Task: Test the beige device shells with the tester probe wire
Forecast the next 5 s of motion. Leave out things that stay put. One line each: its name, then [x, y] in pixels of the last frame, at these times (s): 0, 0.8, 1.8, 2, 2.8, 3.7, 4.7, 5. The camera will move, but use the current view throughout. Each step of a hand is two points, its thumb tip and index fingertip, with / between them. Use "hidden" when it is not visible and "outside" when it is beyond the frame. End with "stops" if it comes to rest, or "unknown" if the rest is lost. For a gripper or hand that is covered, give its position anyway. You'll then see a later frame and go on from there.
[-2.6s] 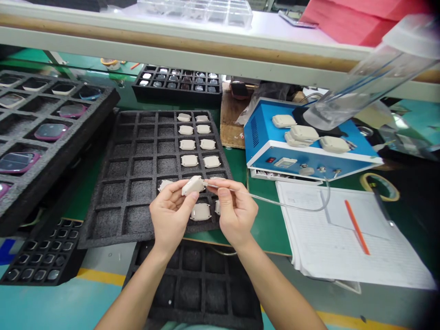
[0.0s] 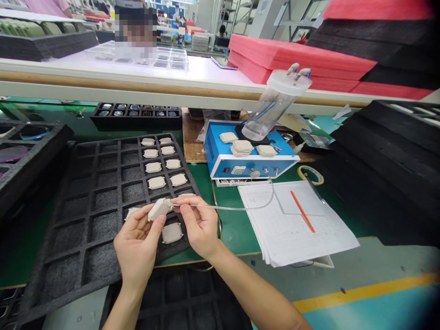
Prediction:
grey tester probe wire: [235, 209] [234, 218] [231, 225] [229, 223] [236, 221] [231, 216] stops
beige device shell: [159, 209] [154, 211] [135, 196] stops
beige device shell: hidden hidden hidden hidden [121, 223] [158, 211] stops
left hand: [165, 215]/[155, 205] [151, 216]/[144, 207] outside outside [113, 219]/[120, 204] [164, 215]/[156, 206] stops
right hand: [182, 207]/[174, 204] [190, 209]/[183, 208] [186, 217]/[183, 214] [184, 216]/[182, 214] [190, 210]/[185, 207] [185, 210]/[180, 207] stops

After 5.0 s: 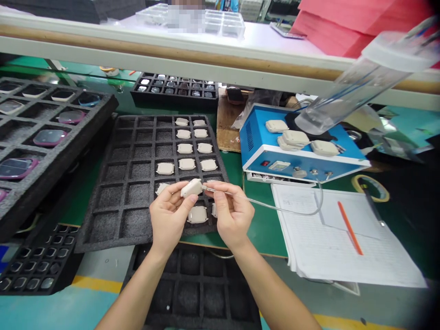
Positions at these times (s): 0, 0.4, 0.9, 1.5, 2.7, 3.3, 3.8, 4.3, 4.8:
grey tester probe wire: [271, 206] [277, 205] [277, 204] [277, 205] [279, 205] [275, 214] [271, 219] [276, 219] [278, 215]
beige device shell: [192, 188] [191, 185] [190, 185] [190, 186] [191, 185] [161, 153] stops
beige device shell: hidden hidden hidden hidden hidden hidden outside [123, 195] [192, 190]
left hand: [198, 195]/[188, 184] [197, 193]/[186, 181] [196, 191]/[186, 179] [197, 191]/[186, 179] [197, 190]/[186, 179] [157, 147]/[162, 145] [14, 164]/outside unknown

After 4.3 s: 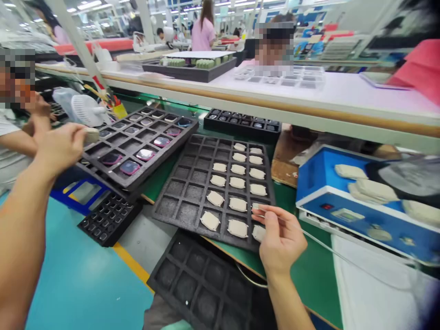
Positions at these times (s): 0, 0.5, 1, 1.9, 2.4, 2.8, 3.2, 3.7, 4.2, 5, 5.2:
grey tester probe wire: [333, 252] [338, 249] [329, 243] [327, 240] [327, 240] [331, 240] [335, 240] [335, 240] [335, 241] [337, 242] [337, 245]
beige device shell: [207, 179] [251, 195] [246, 193] [248, 194] stops
right hand: [270, 211]/[266, 210] [275, 209]/[269, 203] [267, 210]/[263, 203] [265, 209]/[261, 203] [265, 209]/[261, 203] [266, 206]/[261, 201] [267, 204]/[261, 199] [267, 204]/[261, 199] [267, 205]/[261, 199] [266, 204]/[261, 198] [269, 207]/[263, 202]

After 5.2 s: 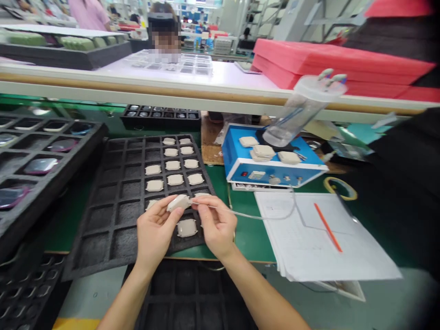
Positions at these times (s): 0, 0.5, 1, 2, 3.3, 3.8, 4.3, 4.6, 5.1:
grey tester probe wire: [253, 216] [256, 223] [256, 225] [253, 220] [248, 216] [253, 215] stops
beige device shell: [179, 203] [152, 158] stops
beige device shell: [55, 126] [55, 126] [56, 135] [177, 202] [181, 203] stops
left hand: [183, 207]/[176, 197] [157, 157]/[152, 152] [59, 140]/[64, 134] [185, 206]/[173, 196] [187, 210]/[176, 199] [186, 208]/[174, 196] stops

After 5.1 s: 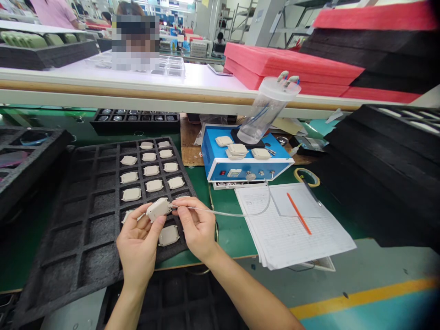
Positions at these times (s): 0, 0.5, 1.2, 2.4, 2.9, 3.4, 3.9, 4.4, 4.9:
grey tester probe wire: [232, 214] [232, 215] [232, 215] [231, 228] [225, 225] [228, 226] [231, 225] [226, 220] [225, 220]
beige device shell: [158, 209] [158, 209] [158, 209] [127, 159] [128, 153] stops
beige device shell: outside outside outside outside outside outside [139, 213] [155, 213] [155, 213]
left hand: [164, 215]/[151, 205] [165, 216]/[152, 206] [164, 216]/[151, 206] [132, 160]/[125, 154] outside outside [147, 215]/[138, 202] [160, 214]/[153, 205] [161, 214]/[154, 205]
right hand: [180, 208]/[172, 206] [180, 209]/[173, 207] [180, 208]/[173, 206] [179, 217]/[178, 215] [177, 220]/[177, 219] [177, 221]/[177, 220] [180, 214]/[175, 213] [178, 214]/[172, 212] [178, 214]/[172, 212]

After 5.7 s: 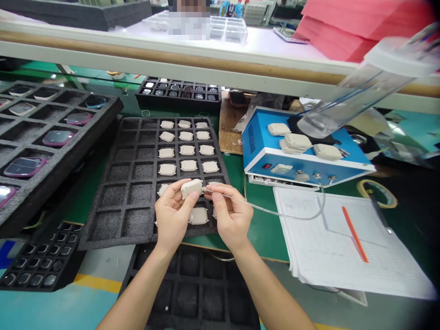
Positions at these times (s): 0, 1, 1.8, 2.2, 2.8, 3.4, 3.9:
grey tester probe wire: [272, 213] [277, 209] [276, 208] [276, 208] [276, 208] [278, 209] [278, 223]
beige device shell: [192, 188] [193, 185] [193, 185] [193, 185] [193, 185] [195, 184] [184, 198]
left hand: [199, 192]/[190, 180] [199, 188]/[189, 177] [199, 189]/[188, 177] [200, 188]/[188, 177] [199, 188]/[189, 178] [199, 189]/[188, 178] [184, 199]/[180, 186]

